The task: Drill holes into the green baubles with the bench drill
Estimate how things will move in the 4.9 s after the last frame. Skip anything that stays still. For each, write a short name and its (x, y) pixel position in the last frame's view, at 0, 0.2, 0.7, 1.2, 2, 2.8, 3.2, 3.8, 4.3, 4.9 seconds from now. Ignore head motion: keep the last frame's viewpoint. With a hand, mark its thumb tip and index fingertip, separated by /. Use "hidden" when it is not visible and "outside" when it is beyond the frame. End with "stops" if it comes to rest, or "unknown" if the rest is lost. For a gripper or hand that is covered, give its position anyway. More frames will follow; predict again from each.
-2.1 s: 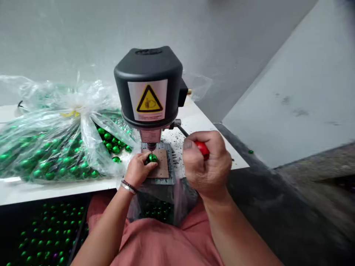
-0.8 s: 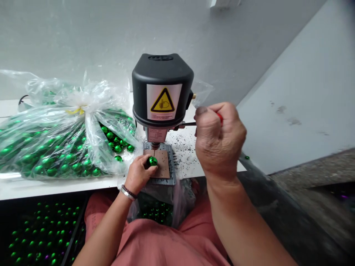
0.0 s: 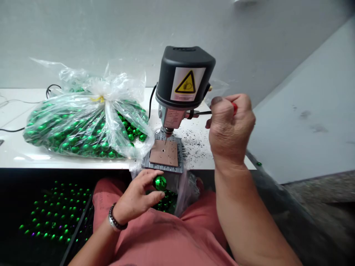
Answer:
drill feed lever with red knob: (231, 108) (232, 108) (231, 111) (231, 113) (230, 115) (230, 117) (232, 115) (235, 72) stops
shiny green bauble: hidden hidden hidden hidden (158, 150) (160, 148) (162, 147) (164, 146) stops
left hand: (163, 194)/(164, 173) (153, 173)/(154, 161) (146, 138)/(145, 130) unknown
right hand: (218, 98)/(217, 110) (217, 99)/(216, 110) (218, 101)/(215, 111) (217, 104)/(214, 114) (219, 106)/(216, 113) (218, 109)/(217, 114) (219, 105)/(218, 113) (226, 56)/(229, 81) (231, 57)/(228, 80) (233, 55)/(229, 79)

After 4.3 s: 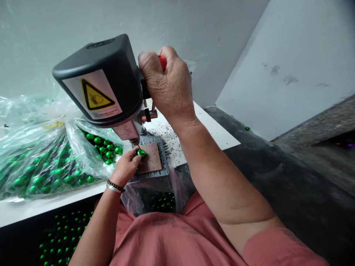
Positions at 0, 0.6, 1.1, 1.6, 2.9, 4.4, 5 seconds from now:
drill feed lever with red knob: (161, 63) (162, 62) (162, 63) (163, 63) (169, 139) (164, 94) (160, 62)
shiny green bauble: hidden hidden hidden hidden hidden (129, 165) (133, 157)
left hand: (141, 156)/(140, 148) (143, 157)/(139, 149) (143, 158)/(140, 151) (142, 157)/(139, 151) (146, 159)/(143, 150) (121, 153)/(130, 156) (134, 154)/(135, 151)
right hand: (142, 47)/(158, 74) (142, 45)/(159, 72) (144, 47)/(160, 73) (141, 48)/(159, 73) (157, 137)/(161, 137) (147, 86)/(156, 98) (141, 57)/(159, 75)

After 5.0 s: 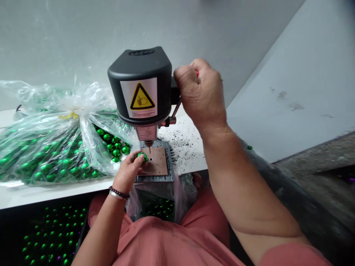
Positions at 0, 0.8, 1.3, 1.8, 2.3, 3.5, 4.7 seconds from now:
drill feed lever with red knob: (196, 75) (198, 75) (197, 74) (198, 77) (194, 144) (198, 87) (194, 75)
shiny green bauble: (142, 157) (148, 156) (152, 156) (151, 157) (151, 157) (150, 204) hidden
left hand: (144, 155)/(143, 152) (151, 158)/(148, 152) (153, 161)/(151, 151) (154, 160)/(150, 151) (154, 160)/(151, 150) (141, 171)/(142, 161) (120, 154)/(125, 146)
right hand: (179, 67)/(191, 85) (182, 64)/(192, 82) (181, 63)/(191, 82) (181, 67)/(187, 86) (181, 138)/(184, 142) (182, 77)/(186, 92) (180, 66)/(186, 85)

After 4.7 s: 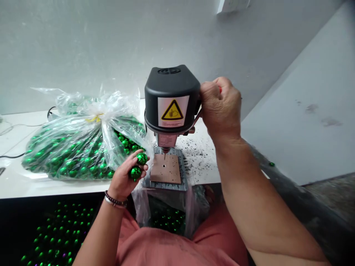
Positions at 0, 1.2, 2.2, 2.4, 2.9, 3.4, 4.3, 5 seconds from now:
drill feed lever with red knob: (219, 90) (222, 90) (223, 91) (227, 109) (215, 160) (209, 167) (228, 109) (228, 101)
shiny green bauble: (141, 159) (157, 163) (165, 162) (164, 163) (164, 163) (164, 163) hidden hidden
shiny green bauble: (135, 173) hidden hidden hidden hidden hidden (154, 168) (162, 162)
left hand: (139, 158)/(142, 150) (161, 165)/(157, 158) (168, 167)/(164, 158) (168, 168)/(164, 159) (168, 167)/(165, 158) (167, 168)/(164, 161) (149, 156)/(155, 162) (164, 166)/(162, 157)
right hand: (205, 82)/(210, 98) (205, 82)/(215, 98) (206, 81)/(216, 98) (212, 101)/(219, 114) (203, 153)/(206, 154) (199, 161)/(201, 160) (213, 98)/(215, 113) (212, 90)/(219, 106)

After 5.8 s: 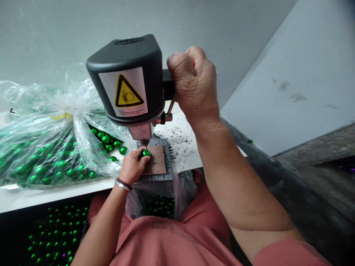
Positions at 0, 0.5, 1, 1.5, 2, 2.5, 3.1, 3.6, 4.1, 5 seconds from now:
drill feed lever with red knob: (192, 64) (191, 65) (194, 129) (189, 150) (188, 154) (191, 80) (191, 82) (194, 81) (197, 84) (193, 62)
shiny green bauble: (146, 154) (149, 155) (148, 156) (149, 156) (149, 156) (144, 163) hidden hidden hidden hidden
shiny green bauble: (123, 150) (123, 150) (123, 150) (123, 150) (123, 150) (123, 150) (122, 152) (122, 151) (121, 151) (144, 155)
left hand: (149, 156)/(147, 149) (152, 160)/(149, 151) (152, 160)/(148, 150) (152, 160)/(149, 151) (151, 161)/(149, 151) (146, 170)/(145, 157) (120, 154)/(119, 146) (125, 148)/(125, 143) (116, 152)/(121, 150) (145, 158)/(144, 149)
right hand: (169, 53)/(185, 73) (169, 52)/(184, 74) (178, 122)/(185, 129) (175, 147)/(178, 146) (176, 150)/(177, 148) (178, 68)/(180, 90) (177, 69)/(179, 92) (180, 69)/(179, 90) (180, 69)/(182, 93) (175, 45)/(188, 73)

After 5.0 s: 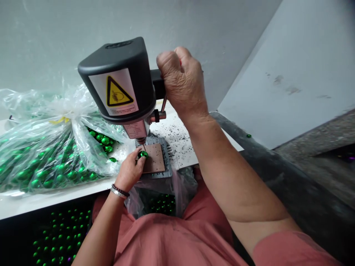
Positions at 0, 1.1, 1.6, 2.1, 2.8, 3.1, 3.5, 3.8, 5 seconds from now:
drill feed lever with red knob: (179, 61) (179, 62) (181, 68) (182, 139) (182, 93) (181, 83) (182, 85) (183, 85) (181, 138)
shiny green bauble: (143, 154) (145, 155) (147, 154) (146, 155) (145, 156) (155, 198) hidden hidden hidden
shiny green bauble: hidden hidden hidden hidden hidden hidden (137, 160) (139, 156) (146, 155)
left hand: (143, 157)/(143, 149) (146, 158)/(144, 150) (150, 157)/(146, 149) (150, 158)/(148, 149) (149, 161)/(146, 154) (148, 178)/(148, 167) (134, 156)/(138, 155) (140, 156)/(139, 149) (149, 158)/(147, 148)
right hand: (161, 47)/(175, 72) (162, 48)/(176, 73) (163, 55)/(175, 79) (171, 135)/(171, 138) (170, 92)/(172, 106) (166, 74)/(171, 94) (164, 75)/(170, 93) (164, 75)/(172, 94) (170, 134)/(172, 138)

